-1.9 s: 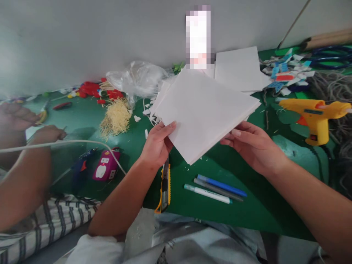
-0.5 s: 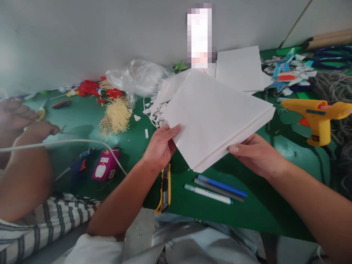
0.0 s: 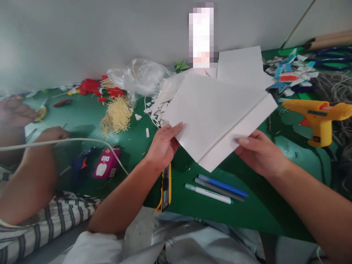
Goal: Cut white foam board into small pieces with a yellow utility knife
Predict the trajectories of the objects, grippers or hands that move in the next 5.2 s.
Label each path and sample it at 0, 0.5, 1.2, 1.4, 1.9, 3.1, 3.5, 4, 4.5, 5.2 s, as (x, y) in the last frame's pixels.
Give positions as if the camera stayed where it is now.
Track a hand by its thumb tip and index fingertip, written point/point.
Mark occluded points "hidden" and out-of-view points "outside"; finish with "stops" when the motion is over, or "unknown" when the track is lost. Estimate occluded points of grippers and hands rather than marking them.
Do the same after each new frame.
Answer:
white foam board sheet: (212, 115) (195, 114) (201, 121) (198, 123) (197, 125) (196, 120) (194, 119) (193, 121) (193, 121) (194, 124)
yellow utility knife: (166, 185) (166, 185) (166, 185) (166, 185) (168, 180) (218, 140) (219, 140) (221, 140) (220, 140) (212, 145)
left hand: (187, 123)/(184, 125) (183, 125)/(170, 109) (179, 122)/(173, 111) (179, 129)/(175, 115) (168, 188)/(167, 163) (207, 147)/(216, 130) (211, 147)/(221, 129) (212, 147)/(221, 131) (212, 150)/(222, 131) (205, 158)/(215, 137)
right hand: (236, 137)/(231, 140) (218, 140)/(225, 118) (229, 127)/(235, 114) (226, 133)/(232, 119) (226, 140)/(232, 139) (230, 139)/(231, 132) (230, 138)/(231, 133) (225, 142)/(232, 136) (222, 148)/(231, 139) (221, 148)/(231, 140)

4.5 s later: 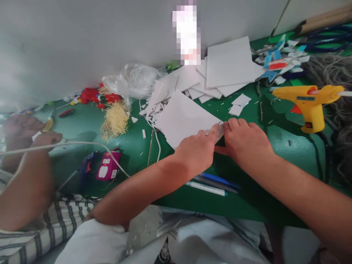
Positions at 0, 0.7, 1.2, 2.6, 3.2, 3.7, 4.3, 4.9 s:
white foam board sheet: (185, 119) (186, 121) (186, 123) (189, 126) (196, 114) (202, 112) (192, 98) (191, 101)
yellow utility knife: (208, 134) (201, 140) (192, 149) (166, 178) (164, 183) stops
left hand: (204, 145)/(214, 126) (198, 153)/(208, 132) (187, 162)/(199, 141) (163, 190)/(171, 174) (162, 147)/(162, 142) (171, 123)/(176, 127) (183, 127)/(179, 132) (183, 128)/(179, 134)
right hand: (215, 143)/(224, 133) (214, 143)/(225, 134) (212, 145)/(226, 133) (210, 140)/(223, 128) (218, 124)/(224, 116) (233, 113)/(228, 109) (213, 132)/(207, 129) (213, 132)/(207, 129)

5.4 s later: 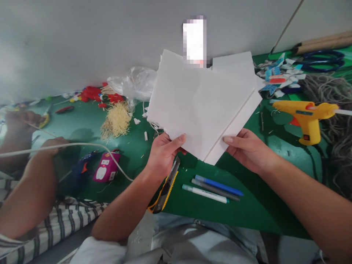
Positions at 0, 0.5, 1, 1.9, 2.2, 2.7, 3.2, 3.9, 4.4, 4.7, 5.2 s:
white foam board sheet: (200, 105) (206, 113) (203, 112) (222, 112) (226, 108) (240, 93) (226, 96) (225, 92) (224, 93) (220, 93) (216, 92)
yellow utility knife: (168, 186) (168, 186) (168, 186) (171, 180) (166, 179) (201, 155) (205, 149) (203, 150) (205, 146) stops
left hand: (192, 136)/(186, 137) (192, 136)/(188, 138) (191, 136)/(188, 138) (162, 190)/(165, 187) (165, 182)/(173, 169) (193, 168)/(202, 150) (193, 168)/(203, 150) (196, 162)/(208, 144) (198, 161)/(207, 143) (196, 161)/(207, 144) (196, 163)/(206, 144)
right hand: (222, 137)/(214, 134) (226, 139)/(217, 137) (226, 138)/(217, 140) (225, 130)/(225, 123) (226, 133)/(227, 125) (227, 136)/(232, 128) (226, 138)/(226, 135) (226, 138)/(225, 134) (227, 138)/(225, 136) (226, 139)/(223, 137) (225, 139)/(223, 138)

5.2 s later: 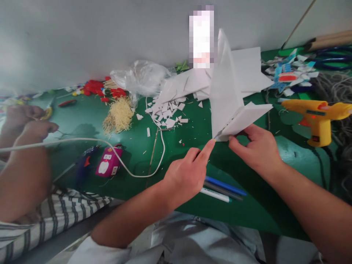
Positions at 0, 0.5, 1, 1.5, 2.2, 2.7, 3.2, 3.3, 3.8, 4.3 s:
white foam board sheet: (225, 88) (231, 89) (223, 87) (222, 88) (242, 92) (242, 92) (242, 92) (245, 90) (253, 87) (243, 70)
yellow utility knife: (213, 142) (211, 145) (215, 147) (234, 130) (212, 143) (180, 140) (167, 154) stops
narrow white foam board strip: hidden hidden hidden hidden (243, 120) (250, 133) (246, 133) (249, 131) (242, 137) (240, 135)
left hand: (200, 161)/(211, 142) (197, 162)/(207, 146) (202, 160)/(224, 133) (210, 160)/(230, 131) (197, 161)/(204, 142) (175, 146)/(179, 132) (242, 151)/(231, 126) (216, 126)/(213, 122) (211, 115)/(210, 104) (199, 92)/(195, 98)

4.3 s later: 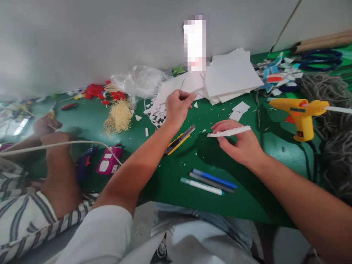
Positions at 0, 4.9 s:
narrow white foam board strip: (229, 132) (212, 134)
left hand: (193, 94)/(189, 99) (174, 152)/(176, 148)

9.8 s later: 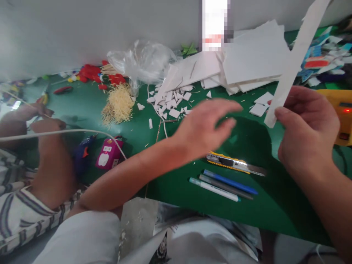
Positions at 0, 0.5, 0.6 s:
narrow white foam board strip: (296, 60) (287, 72) (288, 70)

